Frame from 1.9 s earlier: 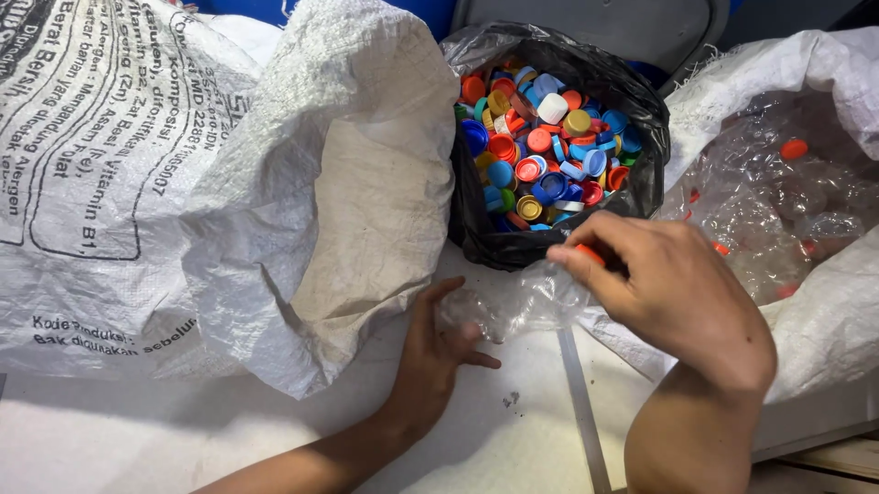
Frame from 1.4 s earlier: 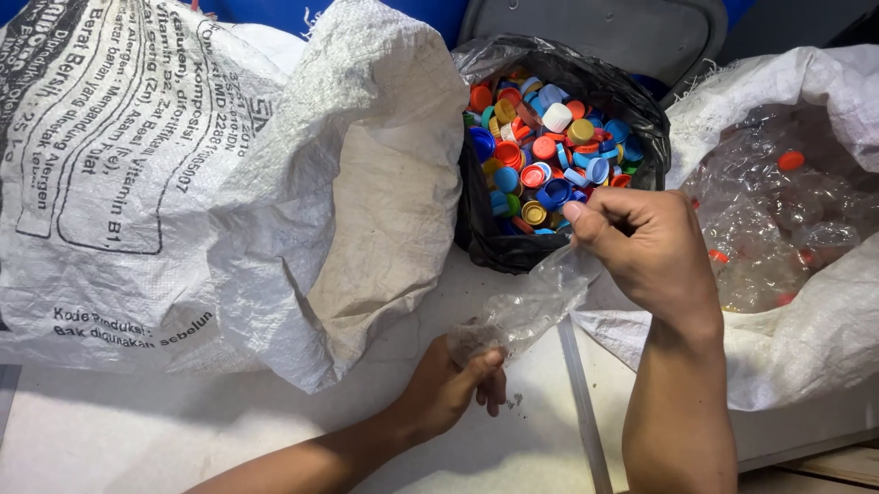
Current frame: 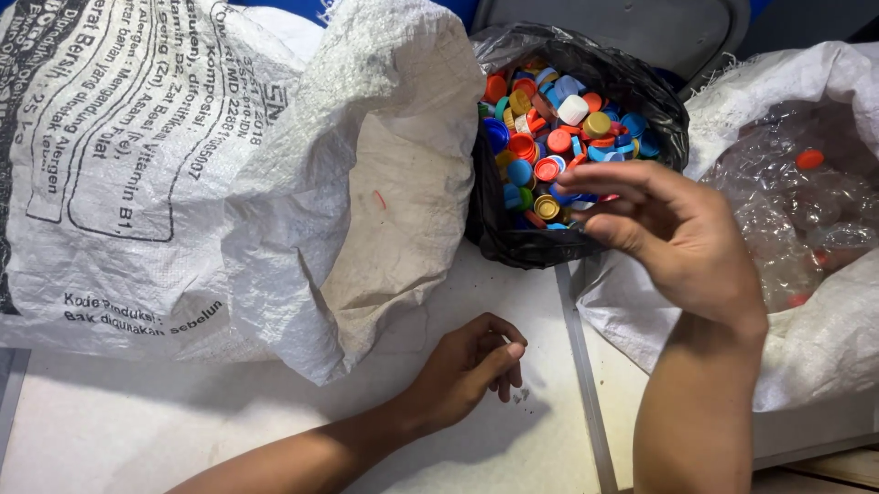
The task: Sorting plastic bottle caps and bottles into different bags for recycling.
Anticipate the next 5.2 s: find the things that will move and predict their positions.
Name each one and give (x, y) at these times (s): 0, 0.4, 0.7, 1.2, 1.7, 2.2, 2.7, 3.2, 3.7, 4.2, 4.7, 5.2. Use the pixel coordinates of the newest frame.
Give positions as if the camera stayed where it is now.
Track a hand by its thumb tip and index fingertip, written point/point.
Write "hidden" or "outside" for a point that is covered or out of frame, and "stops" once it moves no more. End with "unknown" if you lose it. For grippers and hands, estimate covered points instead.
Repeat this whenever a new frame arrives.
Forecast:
small clear plastic bottle: hidden hidden hidden (775, 174) (498, 318) (491, 342) (498, 356) (485, 342) (490, 344) hidden hidden hidden
white bottle cap: hidden hidden hidden (798, 126) (456, 275) (475, 286) (496, 299) (568, 211) (571, 110) stops
left hand: (518, 347)/(521, 352) (516, 345)/(518, 354) (515, 342)/(520, 356) (522, 349)/(522, 339) (503, 340)/(514, 320) (502, 335)/(519, 349) (513, 355)/(531, 361) (491, 329)/(526, 318) (533, 382)/(530, 361) (534, 375)/(510, 303) (525, 364)/(509, 304) (519, 359)/(512, 307)
right hand: (594, 226)/(580, 174) (704, 229)/(731, 198) (671, 210)/(716, 177) (714, 189)/(833, 140) (506, 349)/(496, 275) (493, 306)/(501, 270) (480, 313)/(500, 306) (569, 242)/(562, 193) (493, 363)/(464, 298) (537, 297)/(535, 207) (695, 256)/(722, 222) (689, 235)/(700, 196)

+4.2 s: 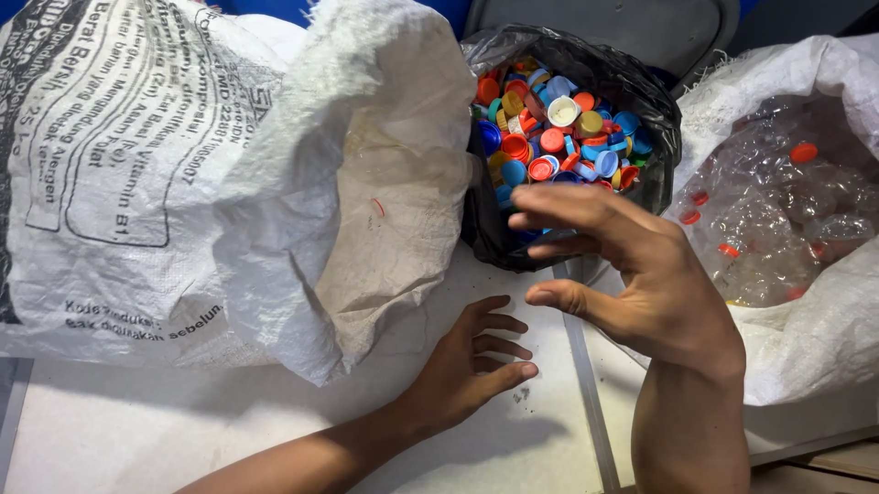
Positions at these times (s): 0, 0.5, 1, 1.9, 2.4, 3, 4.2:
crushed clear plastic bottle: hidden hidden (713, 253) (484, 346) (479, 337) (503, 345) hidden
orange-red bottle cap: (729, 251) hidden hidden (500, 284) (534, 292) hidden hidden
left hand: (532, 373)/(508, 302) (523, 362)/(507, 303) (517, 357)/(509, 306) (459, 319)/(510, 313) (449, 305)/(497, 346) (460, 311)/(511, 338) (501, 335)/(512, 329)
right hand: (529, 294)/(526, 205) (693, 252)/(719, 217) (687, 231)/(697, 192) (490, 304)/(496, 282) (534, 324)/(516, 295) (512, 312)/(497, 281) (702, 231)/(743, 187)

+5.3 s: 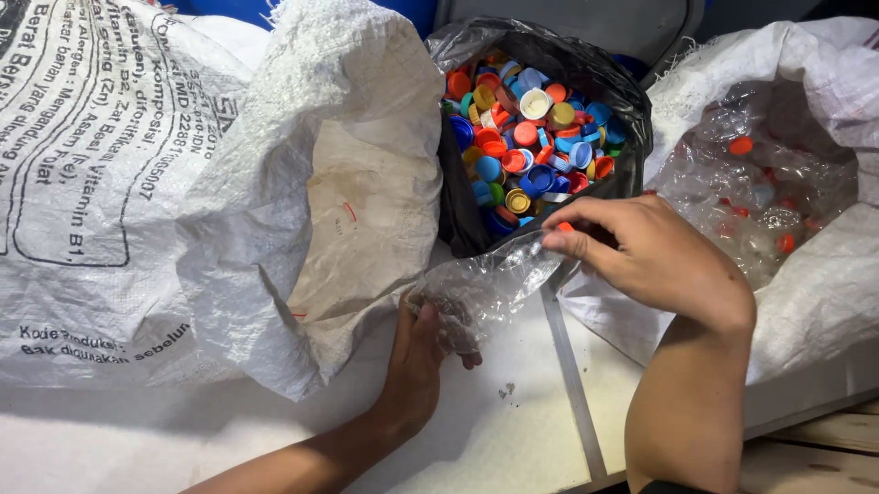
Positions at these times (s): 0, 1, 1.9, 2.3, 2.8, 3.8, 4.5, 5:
dented clear plastic bottle: (488, 284) (483, 275) (473, 265) (475, 280) (452, 193) hidden hidden hidden
orange-red bottle cap: (564, 229) hidden (571, 212) hidden hidden hidden hidden hidden
clear plastic bottle: hidden hidden hidden hidden hidden hidden (516, 278) (509, 314)
orange-red bottle cap: hidden hidden hidden hidden hidden hidden (559, 240) (571, 221)
left hand: (427, 303)/(448, 295) (422, 291)/(461, 324) (408, 286)/(451, 309) (407, 283)/(455, 313) (419, 293)/(463, 295) (428, 294)/(465, 302) (436, 308)/(454, 296) (466, 327)/(476, 315)
right hand: (548, 242)/(551, 235) (550, 222)/(542, 211) (566, 234)/(556, 203) (551, 246)/(522, 202) (527, 257)/(509, 166) (676, 211)/(681, 191) (467, 382)/(443, 357) (530, 246)/(563, 252)

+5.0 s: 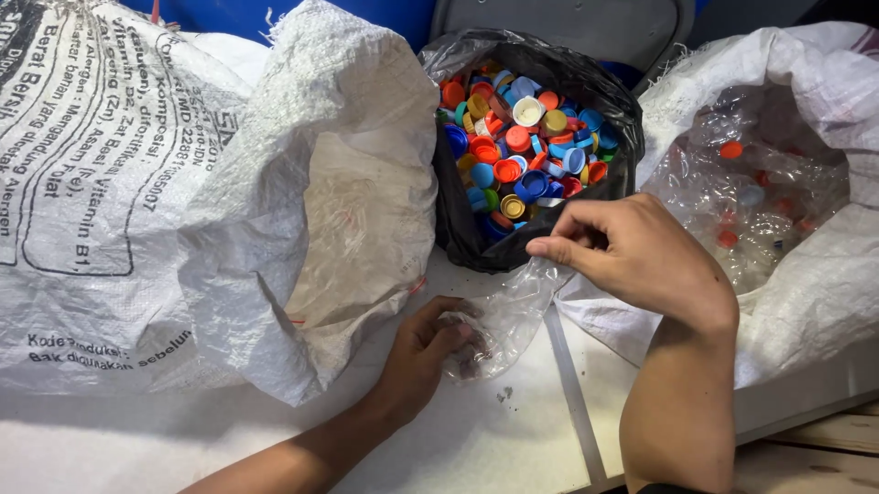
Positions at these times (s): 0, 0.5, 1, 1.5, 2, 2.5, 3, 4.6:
clear plastic bottle: (508, 316) (500, 317) (506, 309) (498, 287) hidden hidden hidden hidden
orange-red bottle cap: (569, 223) (582, 202) (596, 178) hidden hidden hidden hidden hidden
left hand: (466, 329)/(476, 317) (460, 324)/(470, 326) (462, 324)/(473, 323) (404, 288)/(468, 310) (431, 298)/(470, 321) (440, 307)/(475, 297) (455, 325)/(472, 296) (477, 334)/(472, 290)
right hand: (528, 248)/(561, 253) (537, 246)/(541, 238) (607, 176)/(609, 116) (580, 252)/(568, 223) (469, 279)/(444, 236) (490, 271)/(485, 238) (451, 292)/(428, 250) (740, 200)/(742, 185)

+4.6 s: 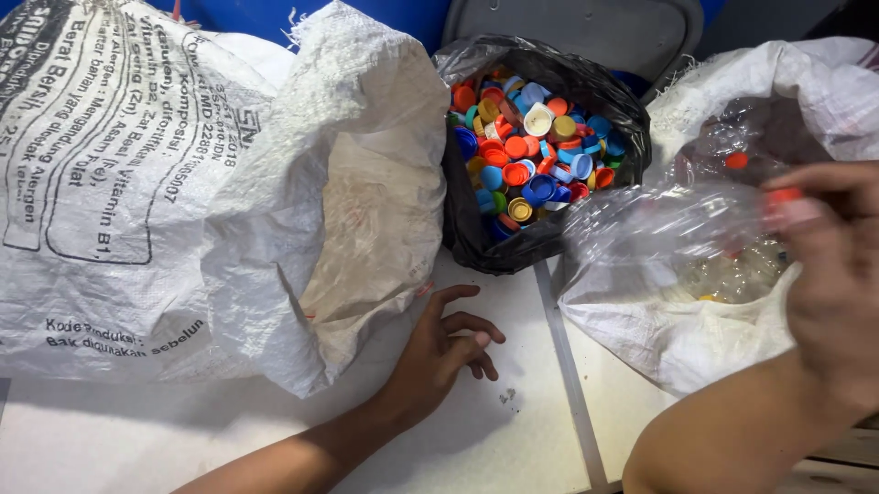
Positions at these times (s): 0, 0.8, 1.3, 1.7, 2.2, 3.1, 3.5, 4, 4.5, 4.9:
flattened clear plastic bottle: (666, 226) (488, 297) (496, 297) (509, 275) (421, 208) hidden hidden hidden hidden hidden
orange-red bottle cap: (783, 207) (622, 203) (541, 201) hidden hidden hidden hidden hidden hidden hidden
small crumpled clear bottle: hidden hidden hidden hidden hidden hidden hidden hidden (591, 196) (521, 306)
orange-red bottle cap: hidden hidden hidden hidden hidden hidden hidden hidden (655, 232) (603, 254)
left hand: (481, 337)/(476, 293) (466, 317)/(480, 307) (461, 316)/(484, 336) (455, 313)/(479, 313) (471, 327)/(477, 299) (470, 335)/(474, 300) (469, 333)/(470, 301) (472, 336)/(472, 302) (479, 345)/(472, 299) (494, 366)/(449, 281)
right hand: (745, 209)/(747, 194) (511, 237)/(548, 248) (566, 210)/(572, 141) (529, 265)/(531, 237) (470, 298)/(469, 252) (574, 217)/(584, 193) (675, 220)/(685, 208) (629, 195)/(657, 171) (634, 248)/(644, 177) (567, 289)/(551, 261)

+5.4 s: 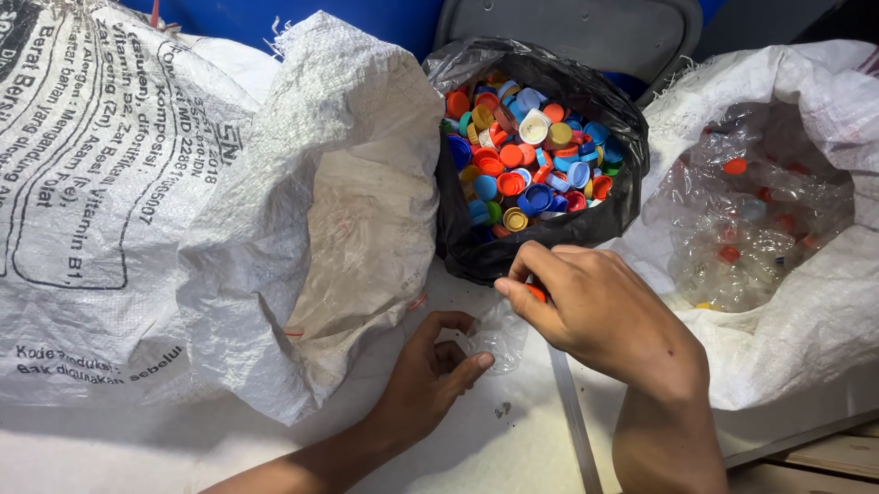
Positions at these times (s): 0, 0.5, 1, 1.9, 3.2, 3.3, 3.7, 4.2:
small crumpled clear bottle: (500, 333) (506, 355) (501, 351) (463, 268) hidden hidden hidden hidden
rounded clear plastic bottle: hidden hidden hidden hidden (731, 171) (754, 171) (437, 285) (497, 355)
light blue bottle cap: (751, 210) (751, 210) (751, 210) (751, 210) hidden hidden (394, 238) (492, 275)
left hand: (491, 360)/(478, 330) (481, 352)/(490, 356) (482, 359)/(494, 370) (454, 333)/(486, 348) (471, 344)/(483, 343) (470, 340)/(483, 340) (433, 324)/(483, 321) (500, 400)/(512, 370)
right hand: (503, 289)/(527, 281) (492, 308)/(522, 298) (578, 305)/(531, 291) (503, 283)/(503, 224) (660, 211)/(672, 186) (674, 214)/(680, 187) (465, 439)/(455, 406) (503, 267)/(506, 231)

